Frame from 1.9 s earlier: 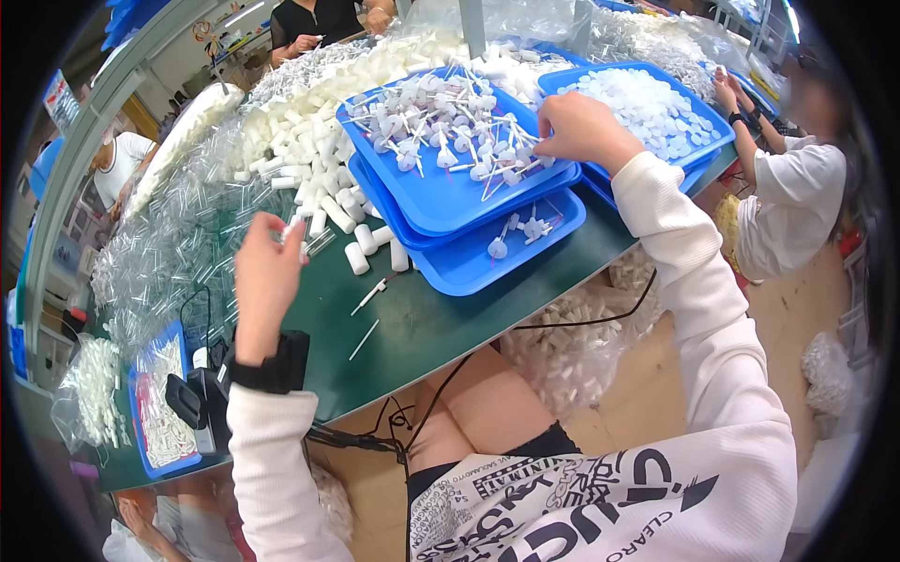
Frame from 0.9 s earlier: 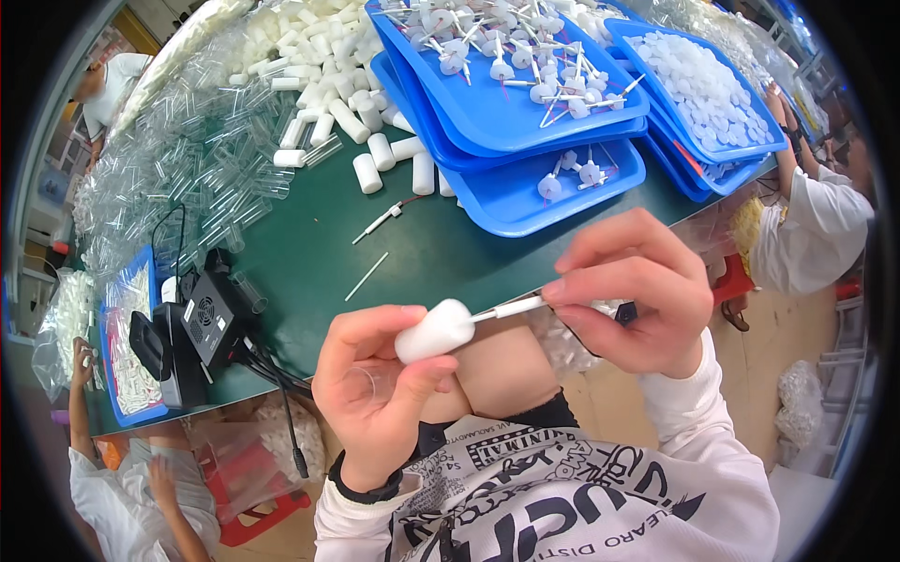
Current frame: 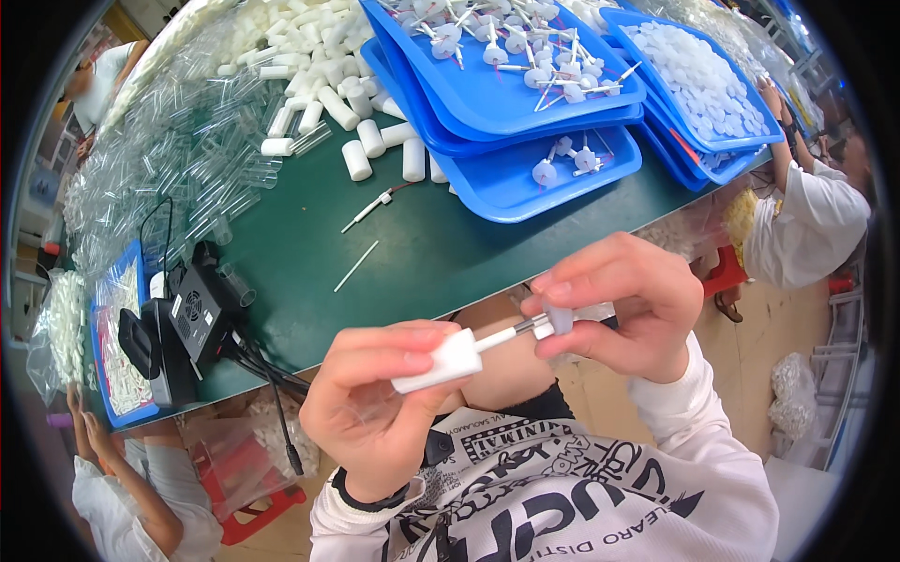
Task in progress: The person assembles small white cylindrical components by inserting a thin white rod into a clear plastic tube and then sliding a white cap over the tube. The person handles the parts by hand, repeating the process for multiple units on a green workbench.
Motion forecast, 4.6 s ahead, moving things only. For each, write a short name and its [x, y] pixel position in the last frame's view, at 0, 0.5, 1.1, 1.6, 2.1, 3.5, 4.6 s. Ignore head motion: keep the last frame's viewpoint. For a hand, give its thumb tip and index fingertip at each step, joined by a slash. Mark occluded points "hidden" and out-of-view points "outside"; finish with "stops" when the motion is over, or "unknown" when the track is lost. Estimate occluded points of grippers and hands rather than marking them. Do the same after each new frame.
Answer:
white foam cylinder: [439, 362] [449, 349] [487, 349] [526, 293] [526, 312] [499, 340] [483, 348]
clear plastic tube: [371, 405] [377, 374] [415, 396] [430, 354] [445, 348] [489, 344] [479, 351]
thin white rod with translucent cap and wires: [537, 323] [542, 332] [533, 335] [566, 282] [570, 300] hidden [501, 340]
left hand: [461, 375]/[421, 348] [463, 370]/[440, 325] [493, 363]/[476, 338] [456, 339]/[414, 284] [471, 359]/[462, 318] [466, 354]/[480, 315] [476, 357]/[477, 328]
right hand: [537, 346]/[554, 294] [550, 340]/[562, 312] [536, 358]/[533, 314] [540, 313]/[535, 269] [545, 316]/[537, 293] [517, 335]/[515, 326] [513, 345]/[500, 324]

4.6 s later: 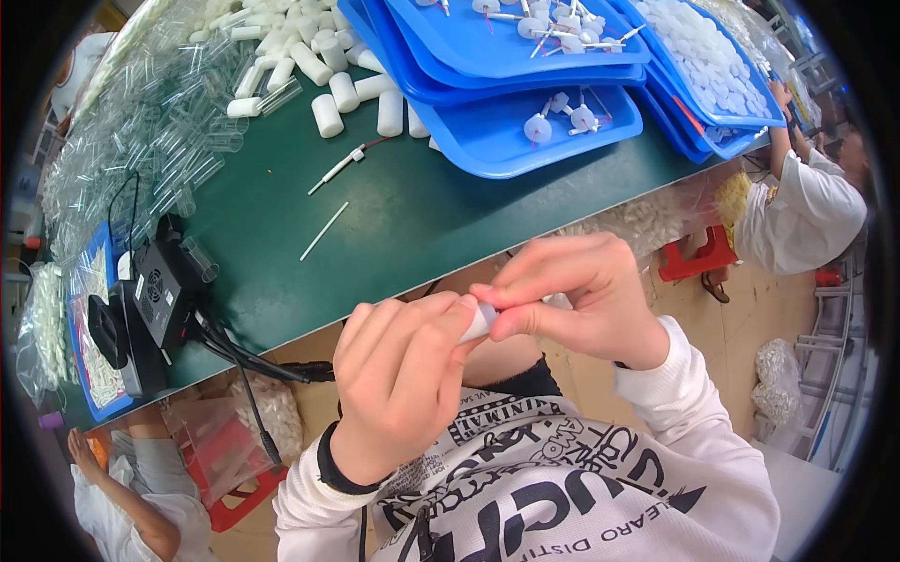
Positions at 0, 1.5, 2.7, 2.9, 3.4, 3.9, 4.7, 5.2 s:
white foam cylinder: [465, 325] [447, 356] [476, 334] [483, 339] [478, 336] [462, 315] [448, 274] [452, 271]
clear plastic tube: [461, 327] [443, 359] [473, 337] [481, 342] [474, 338] [458, 318] [445, 275] [449, 273]
thin white rod with translucent cap and wires: [487, 315] [487, 342] [491, 316] [498, 323] [518, 324] [513, 294] [495, 261] [495, 260]
left hand: [458, 334]/[459, 301] [475, 369]/[466, 326] [466, 334]/[459, 297] [456, 331]/[464, 298] [470, 351]/[470, 326] [474, 330]/[401, 298] [435, 291]/[397, 287] [423, 285]/[409, 276]
right hand: [500, 321]/[486, 297] [496, 352]/[492, 306] [499, 339]/[483, 290] [496, 343]/[474, 294] [514, 347]/[502, 292] [509, 332]/[498, 243] [488, 293]/[510, 246] [490, 288]/[517, 266]

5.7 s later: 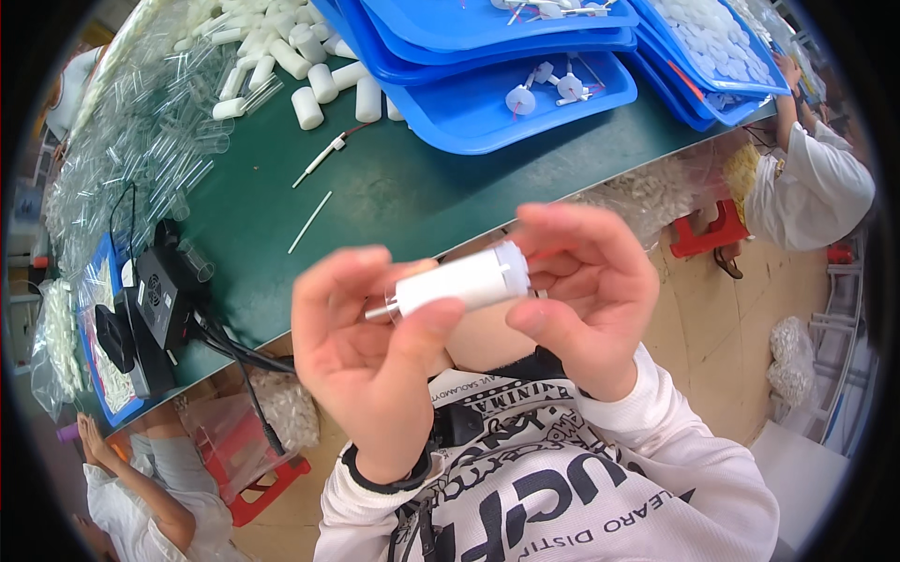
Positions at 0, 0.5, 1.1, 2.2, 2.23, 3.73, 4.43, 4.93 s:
white foam cylinder: [450, 287] [468, 345] [452, 300] hidden hidden hidden hidden hidden
clear plastic tube: [446, 288] [464, 346] [448, 303] hidden hidden hidden hidden hidden
thin white rod with translucent cap and wires: [512, 268] [532, 336] [506, 271] hidden hidden hidden hidden hidden
white foam cylinder: hidden hidden hidden hidden hidden [364, 285] [407, 286] [446, 306]
clear plastic tube: hidden hidden hidden hidden hidden [206, 305] [302, 339] [331, 297]
thin white rod with translucent cap and wires: hidden hidden hidden hidden hidden [506, 204] [538, 257] [548, 306]
left hand: [446, 300]/[361, 250] [487, 376]/[403, 331] [467, 316]/[395, 317] [201, 147]/[195, 136] [201, 144]/[192, 137] [369, 313]/[287, 324] [424, 306]/[339, 327] [420, 303]/[368, 324]
right hand: [507, 311]/[522, 235] [526, 346]/[525, 309] [504, 307]/[487, 246] [583, 217]/[590, 220] [584, 220]/[591, 223] [510, 221]/[403, 154] [549, 276]/[490, 221] [555, 314]/[532, 197]

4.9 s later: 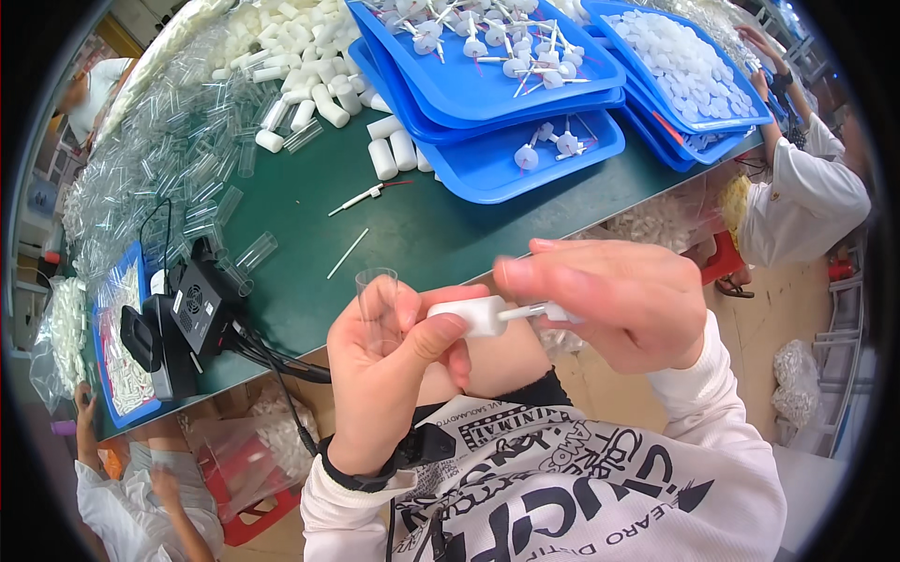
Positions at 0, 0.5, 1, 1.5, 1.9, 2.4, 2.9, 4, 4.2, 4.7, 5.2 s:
white foam cylinder: [468, 318] [479, 329] [484, 331] [499, 303] [490, 314] [489, 313] [495, 314] [481, 336] [489, 319] [521, 292] [498, 300]
clear plastic tube: [378, 308] [385, 354] [404, 370] [361, 351] [331, 352] [342, 349] [366, 370] [366, 377] [389, 370] [439, 319] [445, 317]
thin white rod with translucent cap and wires: [546, 309] [543, 327] [528, 320] [537, 291] [531, 306] [532, 307] [536, 305] [523, 337] [528, 316] [566, 285] [542, 291]
left hand: [449, 315]/[406, 330] [459, 342]/[413, 352] [477, 348]/[418, 361] [450, 332]/[392, 338] [418, 324]/[365, 341] [421, 318]/[371, 336] [434, 325]/[386, 345] [457, 349]/[391, 356] [463, 339]/[407, 341] [461, 334]/[436, 311] [464, 336]/[439, 302]
right hand: [553, 323]/[532, 231] [559, 336]/[542, 194] [533, 337]/[532, 296] [518, 318]/[504, 275] [508, 337]/[503, 288] [507, 336]/[508, 285] [511, 330]/[504, 286] [518, 352]/[507, 299] [514, 342]/[509, 284] [543, 302]/[538, 262] [534, 310]/[521, 277]

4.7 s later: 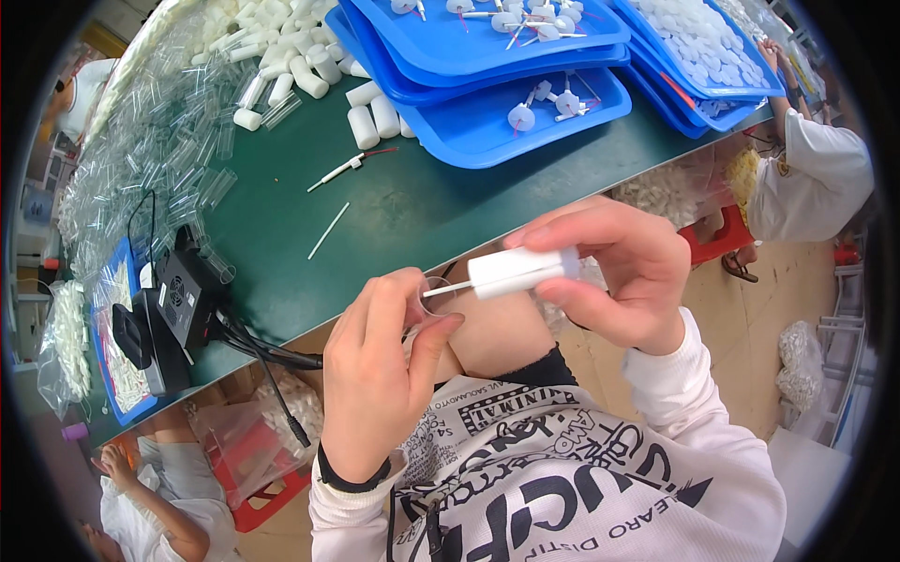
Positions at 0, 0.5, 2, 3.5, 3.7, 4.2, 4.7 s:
white foam cylinder: [515, 271] [489, 279] [465, 320] [467, 334] [446, 309] stops
clear plastic tube: [426, 301] [432, 298] [457, 323] [465, 338] [445, 313] [452, 308] [453, 314]
thin white rod with translucent cap and wires: [568, 263] [540, 269] [497, 311] [477, 311] [450, 285] [444, 287] [446, 297]
left hand: [452, 316]/[422, 292] [455, 318]/[424, 282] [450, 333]/[459, 284] [477, 347]/[474, 328] [440, 309]/[471, 299] [434, 312]/[471, 300] [427, 306]/[465, 305]
right hand: [542, 282]/[534, 235] [532, 291]/[514, 253] [506, 329]/[494, 292] [500, 314]/[482, 289] [523, 272]/[512, 263] [459, 317]/[441, 332] [455, 322]/[440, 341]

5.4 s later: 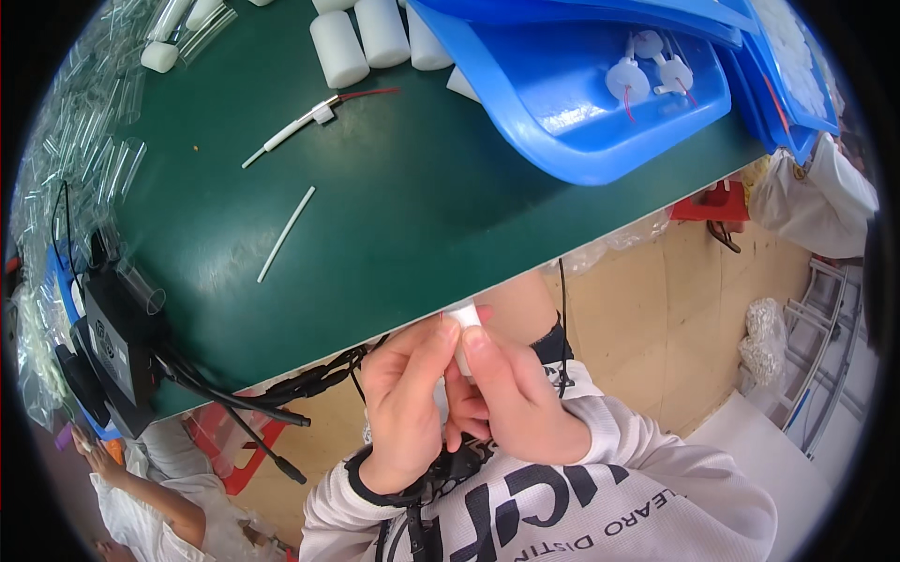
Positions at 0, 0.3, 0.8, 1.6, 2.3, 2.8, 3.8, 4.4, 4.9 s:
white foam cylinder: [465, 323] [465, 319] [459, 320] [462, 302] [510, 436] [527, 459] [516, 368] hidden hidden
clear plastic tube: [465, 329] [467, 326] [460, 326] [463, 307] [506, 438] [522, 461] [509, 369] hidden hidden
thin white rod with translucent cap and wires: [460, 306] [458, 302] [452, 283] [453, 289] [537, 425] [559, 447] [566, 357] hidden hidden
left hand: [435, 322]/[479, 314] [438, 320]/[478, 310] [434, 304]/[465, 304] [443, 310]/[472, 283] [510, 421]/[505, 398] [506, 435]/[531, 436] [483, 390]/[465, 382] [566, 414]/[577, 333] [107, 169]/[98, 133]
right hand: [481, 328]/[450, 377] [482, 320]/[461, 376] [476, 297]/[443, 355] [465, 322]/[439, 324] [562, 430]/[541, 413] [560, 454]/[557, 443] [562, 383]/[581, 348] [601, 194]/[604, 182] [581, 193]/[590, 190]

